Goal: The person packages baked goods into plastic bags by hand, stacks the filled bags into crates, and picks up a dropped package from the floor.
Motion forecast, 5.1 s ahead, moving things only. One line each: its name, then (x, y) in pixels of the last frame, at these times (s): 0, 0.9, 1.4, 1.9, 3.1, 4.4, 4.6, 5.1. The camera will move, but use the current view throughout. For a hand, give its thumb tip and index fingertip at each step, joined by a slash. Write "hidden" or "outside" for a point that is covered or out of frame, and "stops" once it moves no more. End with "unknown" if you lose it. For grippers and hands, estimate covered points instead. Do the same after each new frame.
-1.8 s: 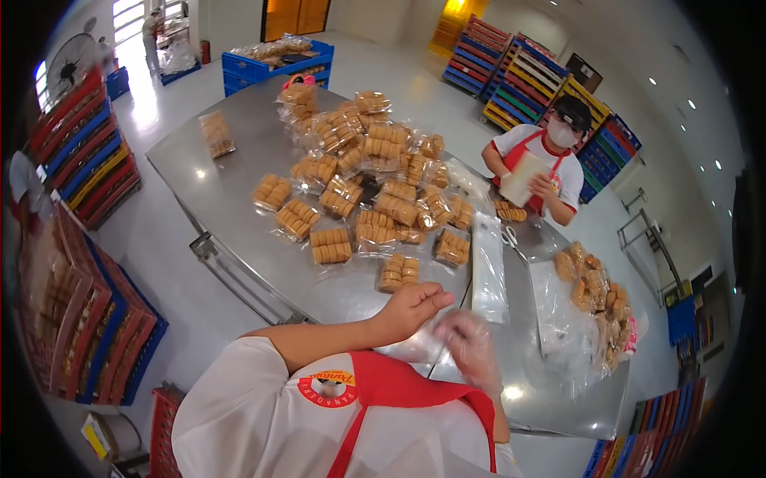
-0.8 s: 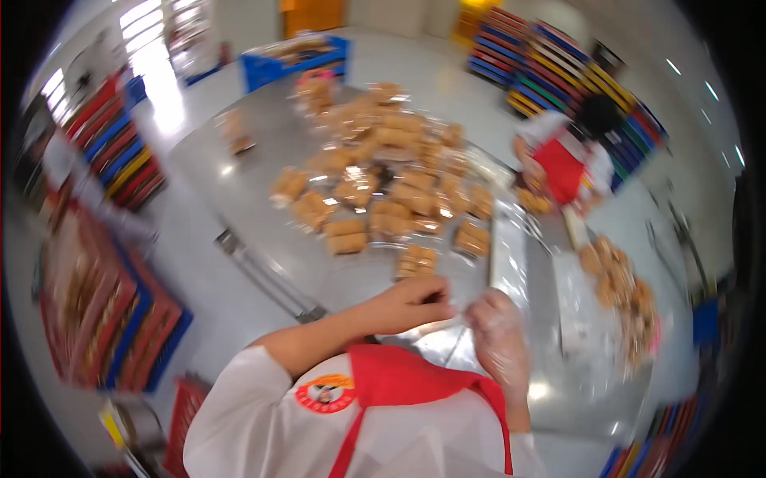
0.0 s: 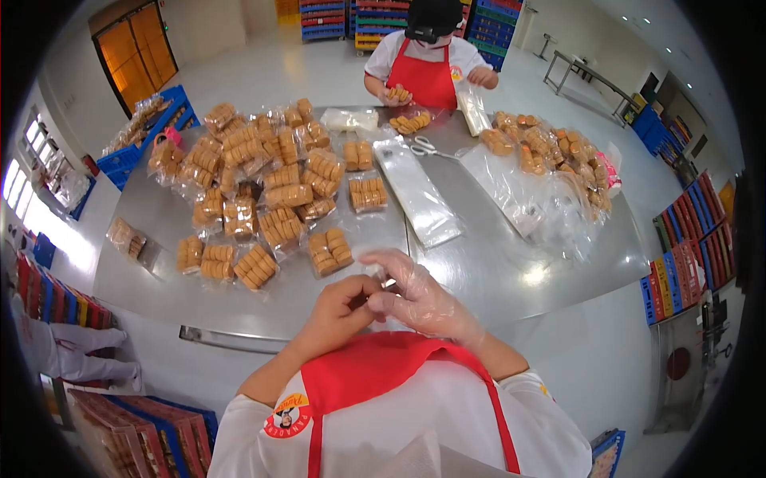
long clear plastic bag: (384, 284) (381, 285) (400, 257) (379, 283) (415, 213) (471, 208) stops
wrapped pack of biscuits: (329, 251) (329, 251) (329, 251) (329, 251) (329, 251) (393, 299) (393, 316) (375, 312)
left hand: (381, 309)/(381, 305) (349, 292)/(383, 249) (451, 332)/(473, 310) (315, 235)/(317, 236) (295, 234)/(292, 229) (375, 274)/(401, 267) (379, 282)/(390, 274) (367, 285)/(369, 285)
right hand: (377, 296)/(366, 266) (397, 300)/(373, 282) (358, 258)/(353, 213) (385, 326)/(379, 248) (467, 254)/(458, 234) (440, 279)/(417, 266) (416, 279)/(407, 277) (393, 284)/(389, 285)

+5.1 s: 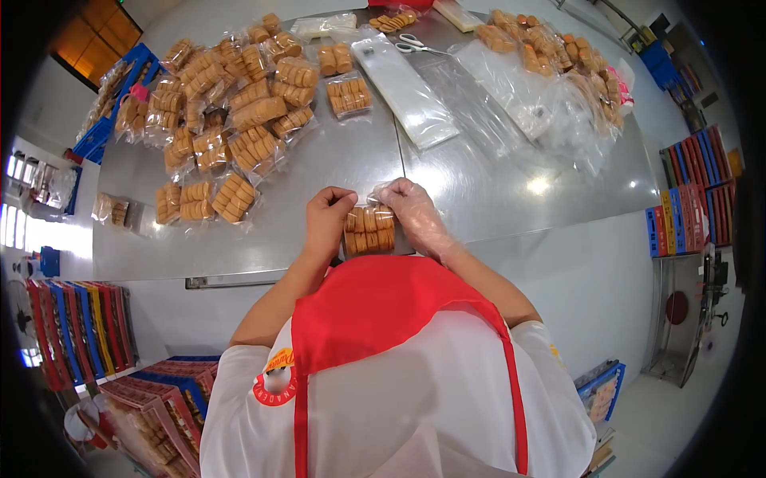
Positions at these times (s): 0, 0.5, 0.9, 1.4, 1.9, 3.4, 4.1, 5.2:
long clear plastic bag: (469, 106) (469, 106) (469, 106) (469, 106) (469, 106) (484, 80) (438, 104) (366, 192)
wrapped pack of biscuits: (369, 227) (369, 234) (369, 235) (379, 230) (472, 217) (515, 134) (403, 47) (356, 165)
left hand: (353, 198)/(356, 197) (349, 215)/(358, 211) (344, 223)/(357, 214) (359, 212)/(370, 207) (499, 188)/(491, 184) (530, 179)/(544, 150) (462, 253)/(502, 227) (360, 209)/(373, 210)
right hand: (382, 194)/(379, 196) (379, 210)/(372, 211) (381, 218)/(370, 215) (396, 212)/(385, 204) (471, 227)/(509, 179) (545, 140)/(523, 128) (402, 57)/(409, 28) (351, 181)/(334, 158)

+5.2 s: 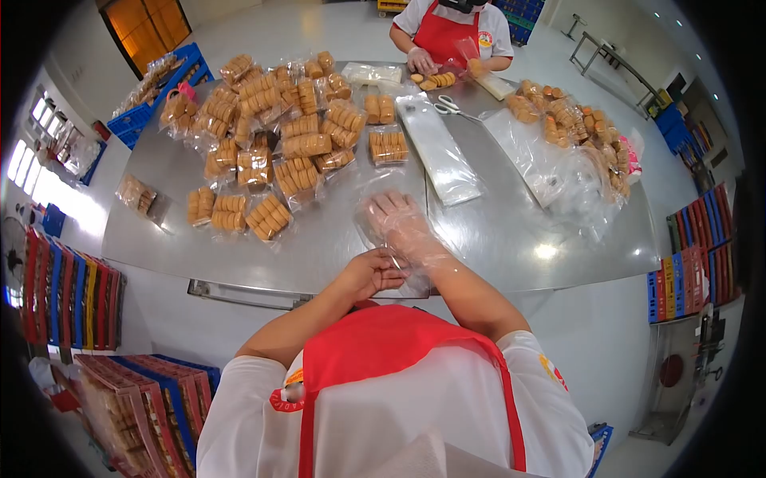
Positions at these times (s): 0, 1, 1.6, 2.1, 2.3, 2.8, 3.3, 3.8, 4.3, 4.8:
long clear plastic bag: (394, 237) (390, 228) (390, 228) (390, 228) (390, 228) (390, 228) (390, 228) (390, 228) (404, 232) (419, 228)
wrapped pack of biscuits: (298, 178) (298, 178) (390, 280) (375, 296) (374, 293) (379, 306) (382, 313) (403, 290) (488, 303) (490, 264)
left hand: (386, 251)/(398, 253) (330, 227)/(323, 214) (369, 234)/(364, 229) (354, 259)/(354, 259) (351, 264)/(351, 262) (351, 281)/(361, 274) (357, 304)/(369, 291) (414, 260)/(417, 257) (441, 272)/(445, 261) (435, 257)/(452, 235)
right hand: (382, 224)/(371, 201) (458, 272)/(451, 262) (418, 239)/(409, 223) (382, 254)/(378, 256) (382, 253)/(376, 255) (387, 279)/(376, 274) (404, 298)/(386, 287) (399, 308)/(417, 239) (502, 304)/(498, 279) (504, 277)/(507, 244)

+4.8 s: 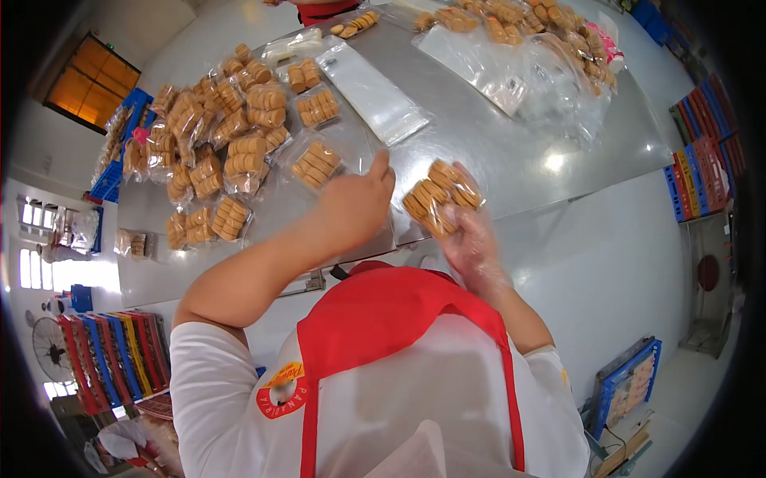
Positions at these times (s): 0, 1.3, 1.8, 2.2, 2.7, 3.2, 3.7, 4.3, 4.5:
long clear plastic bag: (349, 182) (377, 205) (352, 187) (354, 195) (337, 185) (338, 179) (338, 179) (338, 179) hidden
wrapped pack of biscuits: (442, 197) (346, 184) (316, 162) (322, 161) (308, 145) (308, 145) (308, 145) (308, 145) hidden
left hand: (364, 208)/(381, 178) (406, 242)/(414, 199) (394, 239)/(408, 207) (303, 180)/(287, 174) (296, 209)/(295, 201) (329, 337)/(329, 332) (342, 288)/(345, 284) (439, 312)/(440, 306) (490, 335)/(488, 330)
right hand: (447, 211)/(454, 168) (381, 189)/(376, 188) (335, 180)/(337, 175) (331, 201)/(323, 192) (334, 195)/(330, 190) (467, 159)/(464, 155) (486, 196)/(484, 193) (436, 414)/(435, 414) (470, 418)/(467, 416)

